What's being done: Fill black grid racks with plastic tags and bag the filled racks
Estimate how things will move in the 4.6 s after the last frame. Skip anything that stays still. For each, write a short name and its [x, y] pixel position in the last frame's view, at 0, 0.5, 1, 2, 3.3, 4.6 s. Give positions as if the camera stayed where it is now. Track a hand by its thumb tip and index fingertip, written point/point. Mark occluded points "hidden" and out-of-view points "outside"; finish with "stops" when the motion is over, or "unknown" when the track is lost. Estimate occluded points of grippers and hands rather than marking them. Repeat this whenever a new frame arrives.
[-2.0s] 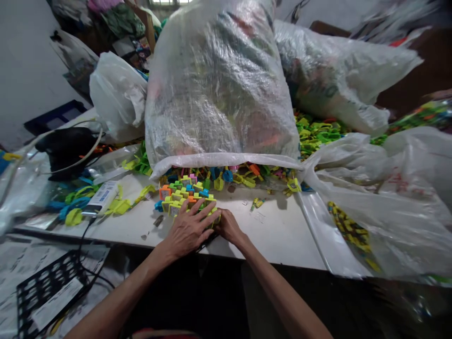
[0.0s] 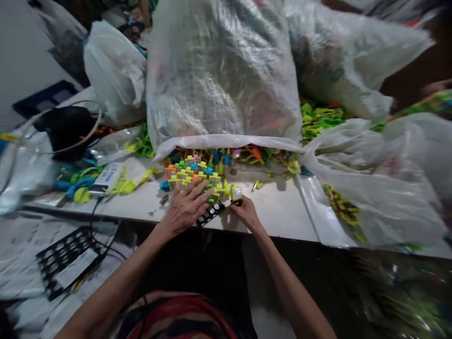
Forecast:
yellow plastic tag: [235, 194] [213, 215] [207, 216] hidden hidden hidden
blue plastic tag: hidden hidden hidden hidden [231, 203] [221, 208]
left hand: [207, 202]/[213, 190] [203, 202]/[211, 191] [205, 218]/[211, 199] [210, 225]/[210, 208] [216, 213]/[214, 208] [221, 210]/[224, 202]
right hand: [231, 206]/[231, 204] [201, 222]/[203, 221] [216, 216]/[210, 215] [206, 220]/[204, 216] [218, 211]/[219, 209] [226, 161]/[221, 160]

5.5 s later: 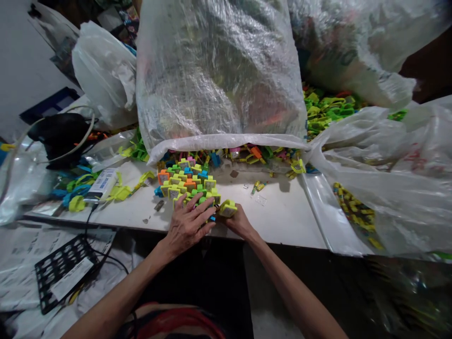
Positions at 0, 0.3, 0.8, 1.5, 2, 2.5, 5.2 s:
black grid rack filled with tags: [189, 190] [188, 189] [188, 190] [188, 191] [188, 190] [191, 191] [211, 243]
yellow plastic tag: [228, 208] [222, 212] [218, 214] [218, 215] [218, 213] [219, 214] hidden
yellow plastic tag: hidden hidden hidden [243, 178] [241, 173] [231, 203] hidden
clear plastic bag: [330, 213] [330, 213] [330, 213] [330, 213] [330, 213] [330, 213] [281, 192]
left hand: [212, 221]/[216, 210] [219, 219]/[224, 205] [218, 217]/[222, 203] [217, 217]/[222, 204] [218, 217]/[222, 205] [218, 217]/[222, 204] [292, 206]/[279, 208]
right hand: [215, 217]/[216, 214] [217, 218]/[213, 214] [248, 159]/[244, 157] [247, 177]/[246, 175] [252, 183]/[248, 182] [221, 212]/[221, 210] [250, 225]/[250, 231]

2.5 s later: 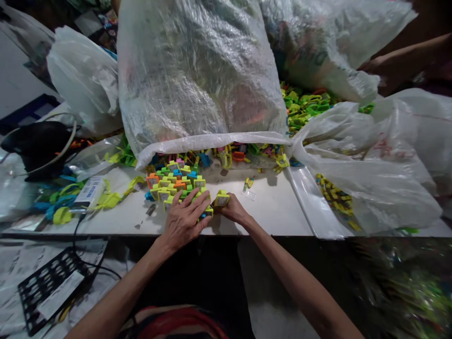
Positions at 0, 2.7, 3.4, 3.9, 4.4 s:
black grid rack filled with tags: [180, 191] [197, 237] [197, 237] [194, 235] [209, 232]
clear plastic bag: [312, 202] [260, 181] [247, 251] [256, 270] [262, 262]
left hand: [209, 214]/[212, 201] [271, 196]/[262, 199] [232, 216]/[238, 214] [241, 210]/[228, 195] [240, 210]/[240, 196]
right hand: [213, 210]/[213, 208] [237, 219]/[238, 224] [280, 217]/[267, 207] [296, 257]/[313, 264] [307, 224]/[339, 255]

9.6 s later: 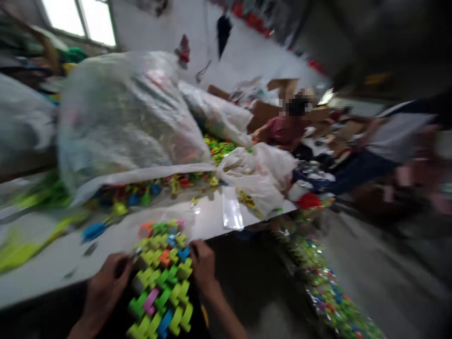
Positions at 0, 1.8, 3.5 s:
black grid rack filled with tags: [161, 281] outside hidden
blue plastic tag: [165, 323] [265, 326] hidden
clear plastic bag: [161, 273] outside hidden
left hand: [132, 260]/[130, 260] [251, 286]/[251, 291] [249, 232]/[252, 222]
right hand: [190, 249]/[186, 253] [314, 314]/[305, 316] [274, 227]/[274, 222]

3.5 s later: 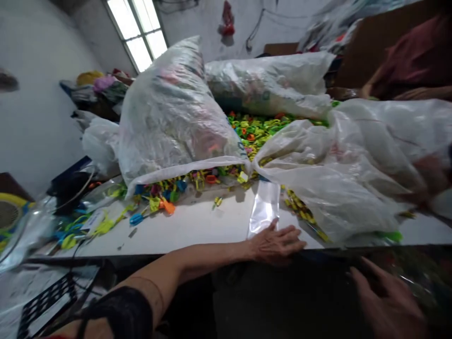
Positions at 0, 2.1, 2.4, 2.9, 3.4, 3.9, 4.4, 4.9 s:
empty black grid rack: [48, 303] [48, 303] [48, 303] [5, 309] [96, 240] [109, 247] [162, 234] [164, 232]
blue plastic tag: [136, 218] [136, 218] [136, 218] [136, 218] [136, 218] [136, 218] [177, 213] [172, 208]
yellow plastic tag: hidden [119, 217] [123, 214] [141, 219] [132, 214] stops
left hand: [294, 261]/[305, 246] [32, 293]/[14, 302] [23, 298]/[4, 307] outside [94, 247]/[101, 237] [102, 262]/[112, 255] [143, 257]/[153, 249] [152, 237]/[147, 220]
right hand: [358, 272]/[364, 261] [153, 214]/[159, 206] [113, 228]/[122, 221] [130, 238]/[135, 236] [156, 225]/[155, 226] [155, 216]/[158, 215] [185, 222]/[185, 221] [161, 223]/[166, 223]

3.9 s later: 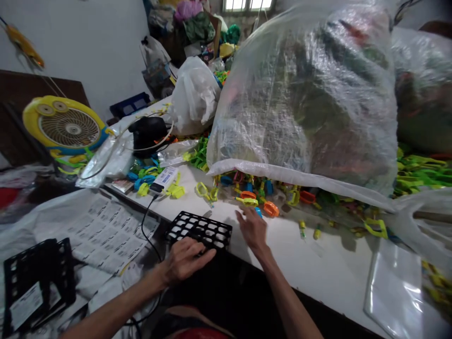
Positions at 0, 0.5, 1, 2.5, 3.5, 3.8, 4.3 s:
empty black grid rack: [200, 233] [241, 235] [241, 233] [239, 235] [210, 235] [225, 232] [230, 238]
blue plastic tag: [257, 213] [259, 218] [260, 212] [203, 213] [213, 207] [219, 202] [219, 206]
left hand: [203, 256]/[216, 255] [221, 253]/[239, 254] [227, 231]/[223, 209] [211, 217]/[211, 217] [212, 217]/[210, 215] [218, 214]/[215, 214] [205, 188]/[204, 188]
right hand: [239, 212]/[239, 210] [272, 236]/[270, 235] [249, 226]/[252, 227] [263, 225]/[262, 224] [287, 239]/[284, 237] [275, 228]/[274, 227] [266, 228]/[264, 233]

